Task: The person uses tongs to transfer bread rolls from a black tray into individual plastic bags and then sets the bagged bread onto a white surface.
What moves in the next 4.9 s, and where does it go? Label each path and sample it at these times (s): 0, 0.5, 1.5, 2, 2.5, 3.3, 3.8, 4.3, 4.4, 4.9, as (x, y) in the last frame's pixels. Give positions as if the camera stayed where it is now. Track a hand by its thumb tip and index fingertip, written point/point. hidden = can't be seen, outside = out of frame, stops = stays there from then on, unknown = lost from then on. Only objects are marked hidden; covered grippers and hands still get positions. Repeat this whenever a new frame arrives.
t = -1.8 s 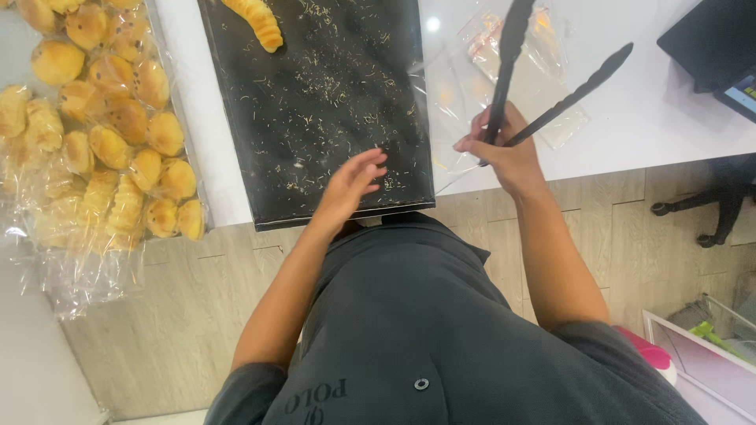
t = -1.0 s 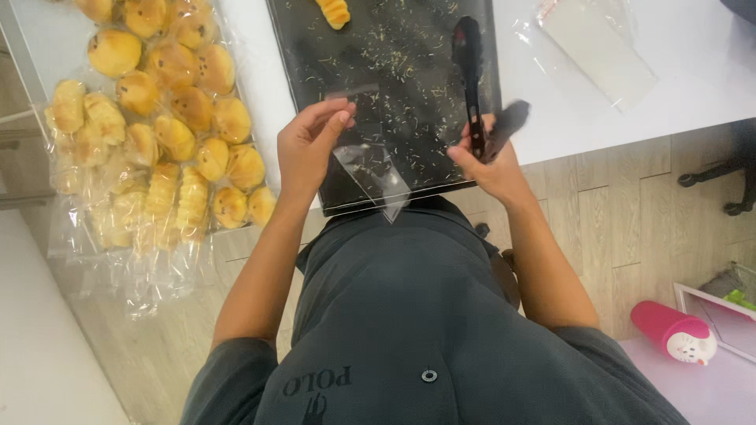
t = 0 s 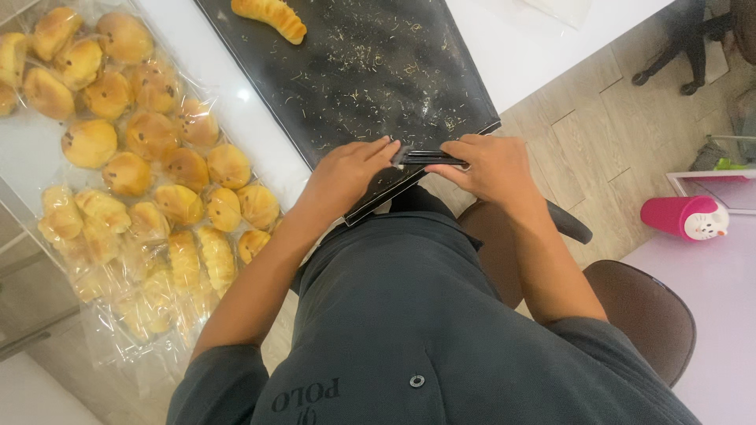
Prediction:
black tongs: (423, 157) (393, 109) (420, 55) (424, 74) outside (409, 87) (395, 132) (409, 130) (412, 127) (440, 103)
clear plastic bag: (392, 168) (365, 82) (367, 20) (323, 38) (298, 162) (253, 99) (257, 65) (311, 51) (331, 61) (353, 46)
ridged yellow bread roll: hidden hidden hidden hidden outside (360, 76) (352, 102) (369, 92) (371, 92) (375, 62)
left hand: (380, 167)/(399, 146) (410, 186)/(426, 165) (413, 26)/(392, 13) (326, 31)/(299, 37) (273, 163)/(255, 160) (228, 89)/(223, 89) (268, 64)/(272, 58) (337, 60)/(352, 51) (349, 60)/(353, 48) (372, 38)/(356, 31)
right hand: (430, 165)/(443, 153) (421, 138)/(422, 130) (446, 66)/(444, 83) (456, 73)/(452, 92) outside (431, 102)/(425, 93) (411, 152)/(420, 132) (420, 148)/(431, 133) (424, 148)/(432, 132) (450, 126)/(456, 105)

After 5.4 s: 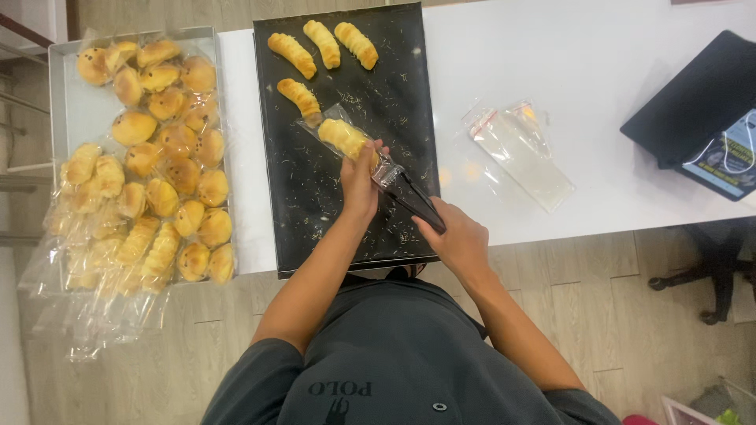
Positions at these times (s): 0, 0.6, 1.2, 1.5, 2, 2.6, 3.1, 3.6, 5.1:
black tongs: (409, 196) (420, 199) (416, 203) (426, 215) (370, 203) (359, 210) (357, 210) (491, 159) (471, 177)
clear plastic bag: (348, 142) (358, 140) (339, 139) (318, 159) (221, 140) (76, 157) (94, 152) stops
ridged yellow bread roll: (344, 138) (356, 138) (327, 132) (317, 153) (227, 140) (77, 152) (94, 149) stops
left hand: (371, 140)/(366, 140) (391, 155)/(385, 151) (348, 138)/(354, 130) (321, 156)/(311, 161) (169, 138)/(182, 117) (58, 161)/(50, 145) (53, 179)/(19, 160) (259, 187)/(266, 169) (393, 184)/(397, 173)
right hand: (413, 220)/(427, 201) (428, 217)/(436, 209) (426, 227)/(435, 216) (431, 235)/(442, 229) (366, 224)/(393, 211) (350, 233)/(380, 225) (354, 225)/(362, 233) (467, 190)/(479, 197) (479, 207)/(477, 177)

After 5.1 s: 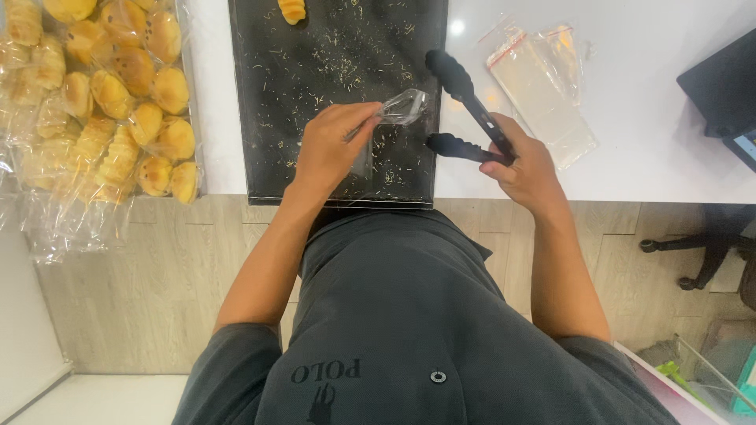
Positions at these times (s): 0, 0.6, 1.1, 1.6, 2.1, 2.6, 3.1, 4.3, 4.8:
black tongs: (475, 124) (436, 157) (400, 172) (341, 110) (200, 119) (213, 131) (300, 41) (362, 143) (306, 158)
ridged golden bread roll: (292, 9) (292, 9) (292, 9) (292, 9) (292, 9) (292, 9) outside (322, 104) (262, 110)
clear plastic bag: (384, 124) (402, 158) (393, 200) (310, 70) (173, 97) (29, 113) (26, 120) (215, 86) (185, 72)
left hand: (375, 122)/(382, 108) (388, 155)/(400, 138) (406, 195)/(400, 179) (317, 159)/(316, 143) (145, 82)/(159, 64) outside outside (161, 48)/(166, 40) (162, 50)/(168, 51)
right hand: (474, 166)/(483, 123) (453, 166)/(455, 152) (409, 193)/(397, 155) (355, 136)/(359, 111) (225, 166)/(238, 139) (241, 159)/(243, 137) (298, 62)/(320, 45) (364, 167)/(378, 144) (313, 181)/(325, 157)

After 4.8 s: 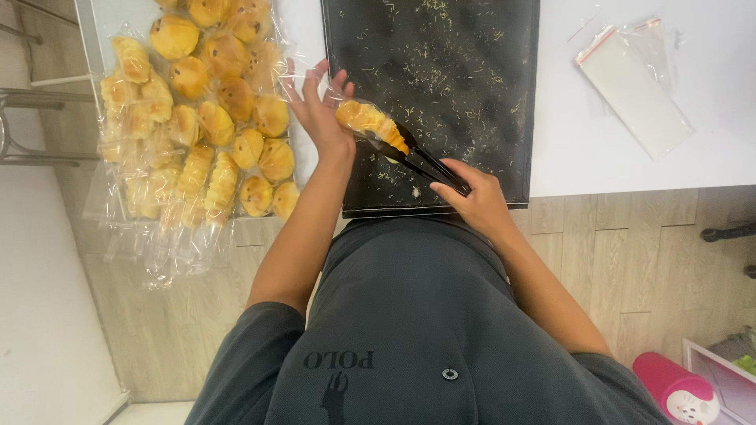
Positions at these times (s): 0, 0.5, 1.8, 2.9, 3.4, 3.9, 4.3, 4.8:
black tongs: (425, 164) (396, 149) (403, 136) (563, 135) (473, 146) (434, 166) (449, 154) (410, 143)
ridged golden bread roll: (373, 123) (357, 98) (340, 73) (415, 109) (282, 116) (100, 67) (103, 52) (103, 52)
clear plastic bag: (317, 92) (320, 82) (354, 83) (417, 111) (281, 116) (98, 73) (103, 62) (103, 62)
left hand: (306, 72)/(298, 74) (331, 94)/(327, 69) (367, 96)/(376, 87) (437, 111)/(448, 135) (264, 129)/(300, 126) (75, 65)/(95, 67) (101, 108)/(94, 107) (232, 123)/(246, 102)
right hand: (436, 186)/(442, 161) (403, 176)/(415, 156) (413, 162)/(422, 145) (583, 172)/(574, 148) (490, 185)/(488, 162) (440, 202)/(445, 180) (446, 192)/(451, 176) (416, 168)/(415, 177)

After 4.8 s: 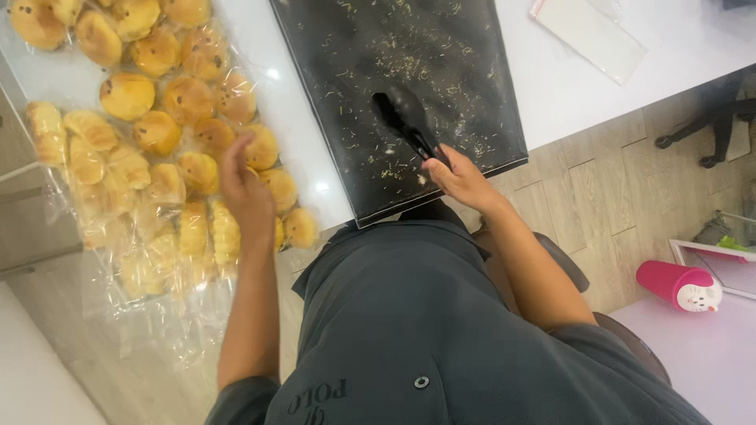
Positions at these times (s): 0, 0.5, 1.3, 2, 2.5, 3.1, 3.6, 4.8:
black tongs: (413, 132) (576, 1) outside outside outside (714, 28) (734, 2) outside
stack of clear plastic bags: (588, 33) (588, 33) (584, 2) (573, 59) (578, 50) (583, 56) (574, 79) (600, 33)
small bunch of clear plastic bags: hidden hidden hidden (563, 22) (430, 40) (552, 99) (552, 142) (503, 69)
left hand: (238, 162)/(249, 136) (391, 152)/(411, 123) (445, 125)/(457, 113) (559, 31)/(554, 29) (418, 40)/(409, 33) (574, 73)/(573, 55) (558, 75)/(550, 76) (493, 40)/(481, 38)
right hand: (427, 155)/(427, 163) (558, 49)/(569, 40) (612, 9)/(624, 10) (619, 44)/(646, 33) (631, 32)/(654, 19) (628, 42)/(655, 31) (620, 52)/(645, 37) (661, 8)/outside

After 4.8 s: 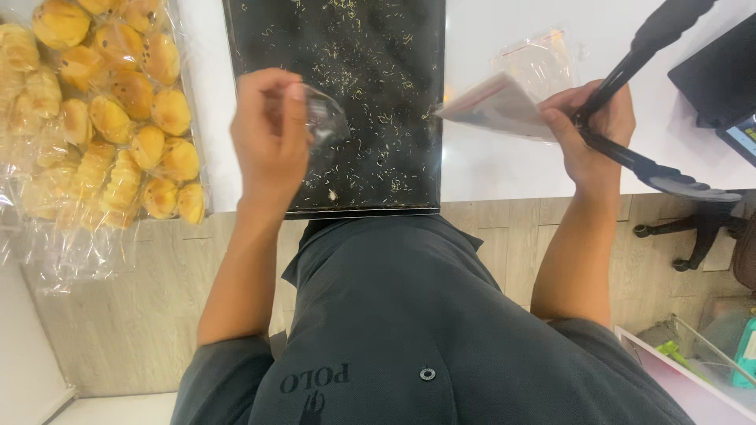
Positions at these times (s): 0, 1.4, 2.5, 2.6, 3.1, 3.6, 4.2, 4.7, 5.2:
black tongs: (632, 118) (578, 121) (568, 122) (568, 122) (581, 117) (566, 118) (552, 116) (497, 110) (513, 119)
stack of clear plastic bags: (496, 109) (448, 130) (449, 133) (449, 134) (455, 133) (452, 140) (450, 141) (452, 153) (465, 141)
small bunch of clear plastic bags: (314, 118) (381, 187) (384, 177) (384, 178) (373, 173) (385, 176) (382, 172) (420, 189) (419, 186)
left hand: (295, 87)/(296, 80) (388, 126)/(398, 125) (408, 149)/(410, 147) (409, 149)/(408, 146) (396, 131)/(397, 126) (420, 142)/(409, 129) (410, 120)/(413, 103) (449, 136)/(460, 127) (460, 125)/(469, 114)
right hand: (543, 105)/(577, 104) (480, 129)/(504, 119) (481, 128)/(504, 120) (480, 130)/(502, 120) (489, 130)/(512, 119) (478, 133)/(499, 122) (476, 134)/(503, 126) (452, 146)/(469, 124) (456, 135)/(482, 122)

